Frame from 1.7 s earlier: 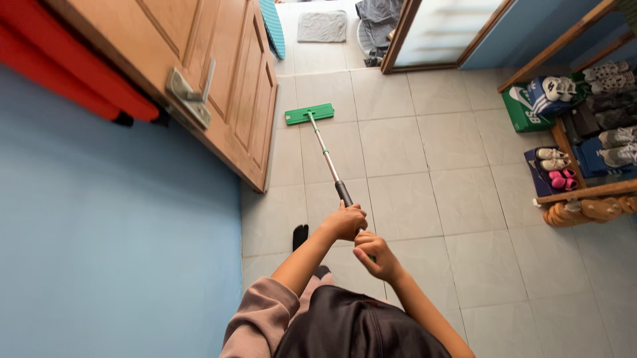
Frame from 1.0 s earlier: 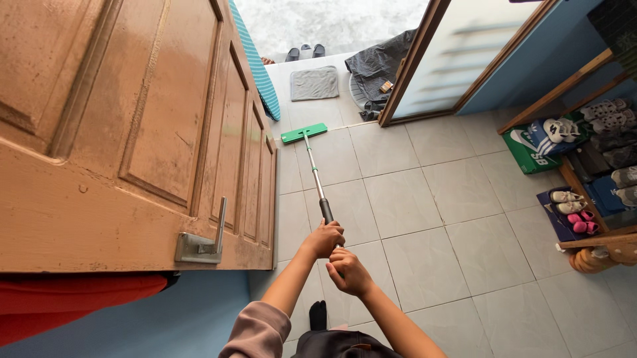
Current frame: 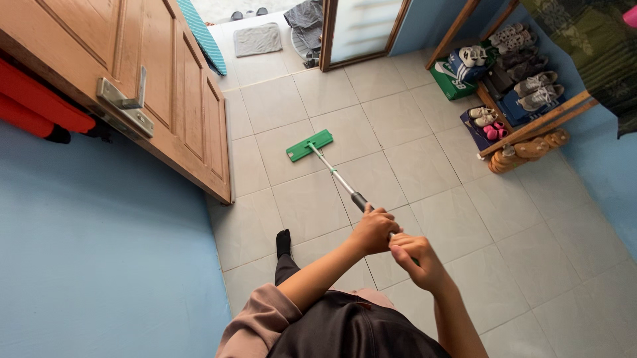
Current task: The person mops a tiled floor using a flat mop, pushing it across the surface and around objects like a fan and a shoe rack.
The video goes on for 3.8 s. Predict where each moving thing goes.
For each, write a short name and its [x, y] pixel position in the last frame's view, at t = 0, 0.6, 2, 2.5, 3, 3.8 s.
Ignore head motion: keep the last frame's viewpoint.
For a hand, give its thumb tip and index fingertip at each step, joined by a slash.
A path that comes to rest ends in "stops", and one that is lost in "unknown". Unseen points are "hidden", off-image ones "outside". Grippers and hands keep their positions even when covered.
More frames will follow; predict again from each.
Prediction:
green flat mop with metal pole: [333, 171] [324, 131] [342, 109] [411, 181] [410, 152] [371, 56]
left hand: [399, 235]/[394, 235] [379, 198]/[367, 203] [393, 174]/[386, 178] [490, 242]/[490, 238] [503, 211]/[487, 214] [434, 99]/[425, 103]
right hand: [394, 249]/[407, 261] [374, 198]/[379, 216] [393, 167]/[397, 184] [535, 248]/[536, 272] [563, 222]/[537, 234] [456, 84]/[449, 95]

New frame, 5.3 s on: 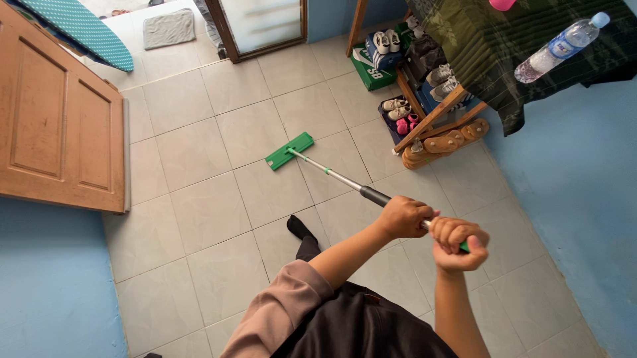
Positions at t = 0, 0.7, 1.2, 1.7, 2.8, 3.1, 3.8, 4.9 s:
green flat mop with metal pole: [328, 171] [305, 85] [282, 38] [308, 57] [460, 166] [430, 120] [373, 57] [497, 169]
left hand: [435, 219]/[424, 219] [371, 137]/[361, 142] [338, 89]/[332, 96] [363, 108]/[355, 117] [491, 223]/[488, 221] [463, 188]/[463, 186] [400, 139]/[400, 138] [561, 203]/[539, 212]
right hand: [469, 240]/[458, 250] [381, 137]/[381, 151] [344, 78]/[347, 91] [373, 103]/[375, 116] [559, 242]/[555, 252] [516, 190]/[511, 203] [417, 123]/[419, 134] outside/[625, 244]

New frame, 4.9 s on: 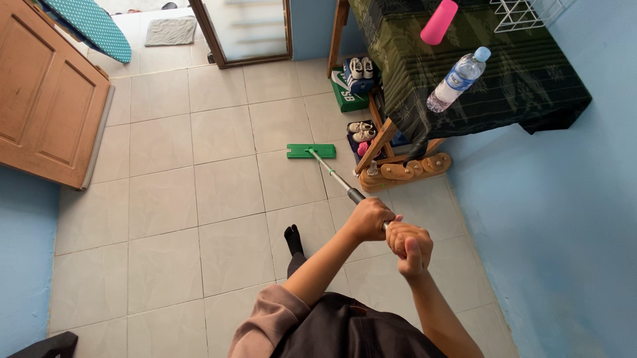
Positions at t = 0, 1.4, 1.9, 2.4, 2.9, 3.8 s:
green flat mop with metal pole: [331, 172] [300, 27] [326, 60] [387, 138] [385, 145] [304, 68]
left hand: [402, 219]/[386, 226] [337, 80]/[331, 86] [364, 116]/[359, 121] [448, 160]/[438, 172] [480, 171]/[464, 181] [380, 101]/[371, 112]
right hand: [407, 236]/[408, 254] [326, 76]/[331, 87] [359, 118]/[362, 128] [472, 167]/[480, 186] [547, 169]/[526, 193] [392, 86]/[393, 107]

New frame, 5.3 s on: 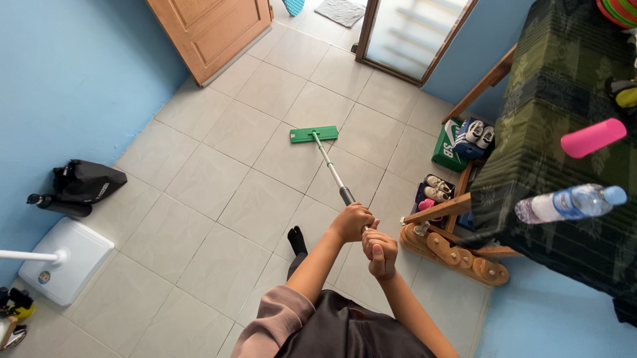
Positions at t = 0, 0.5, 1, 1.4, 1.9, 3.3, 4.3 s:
green flat mop with metal pole: [329, 164] [318, 87] [310, 38] [317, 2] outside outside outside
left hand: [377, 221]/[365, 229] [354, 147]/[345, 154] [337, 101]/[329, 107] [342, 58]/[334, 65] [346, 36]/[339, 43] outside [361, 25]/[351, 32]
right hand: [374, 243]/[375, 256] [344, 140]/[345, 157] [320, 86]/[323, 98] [327, 37]/[330, 49] [337, 4]/[340, 19] outside outside/[363, 9]

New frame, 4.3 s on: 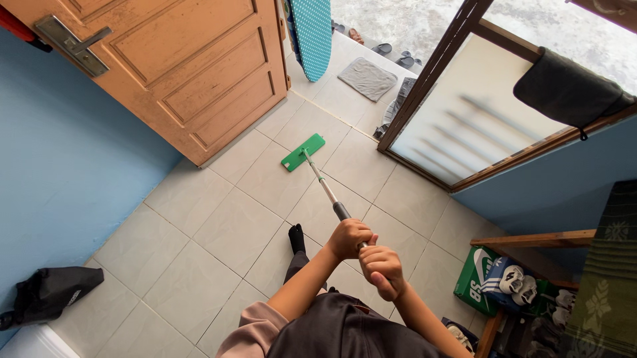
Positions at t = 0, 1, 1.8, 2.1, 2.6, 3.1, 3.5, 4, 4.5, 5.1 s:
green flat mop with metal pole: [321, 180] [277, 109] [279, 131] [277, 172] [270, 181] [267, 292] outside outside outside [170, 294]
left hand: [376, 236]/[361, 242] [325, 167]/[317, 174] [330, 188]/[327, 190] [345, 226]/[335, 228] [333, 229]/[328, 232] [379, 320]/[368, 323] outside outside outside outside
right hand: [373, 274]/[378, 279] [308, 176]/[313, 181] [317, 195]/[324, 202] [336, 253]/[344, 255] [325, 261]/[331, 264] outside outside outside outside [222, 334]/[231, 329]

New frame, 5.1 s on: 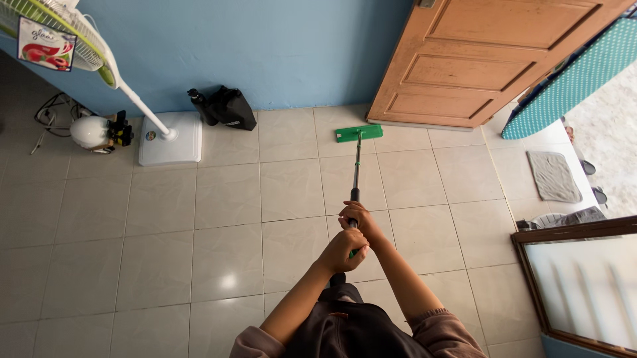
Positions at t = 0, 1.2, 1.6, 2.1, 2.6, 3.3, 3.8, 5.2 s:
green flat mop with metal pole: [357, 165] [307, 202] [330, 138] [328, 126] [268, 228] [241, 227] [260, 122] [155, 216]
left hand: [365, 249]/[356, 254] [324, 302]/[318, 310] [360, 224]/[353, 232] [352, 219]/[346, 225] [286, 320]/[275, 330] [260, 332]/[260, 332] [266, 212]/[265, 214] [156, 320]/[161, 319]
right hand: [340, 218]/[348, 221] [302, 266]/[312, 271] [334, 201]/[338, 205] [326, 201]/[330, 203] [259, 286]/[270, 288] [241, 289]/[255, 292] [254, 185]/[264, 191] [153, 272]/[164, 279]

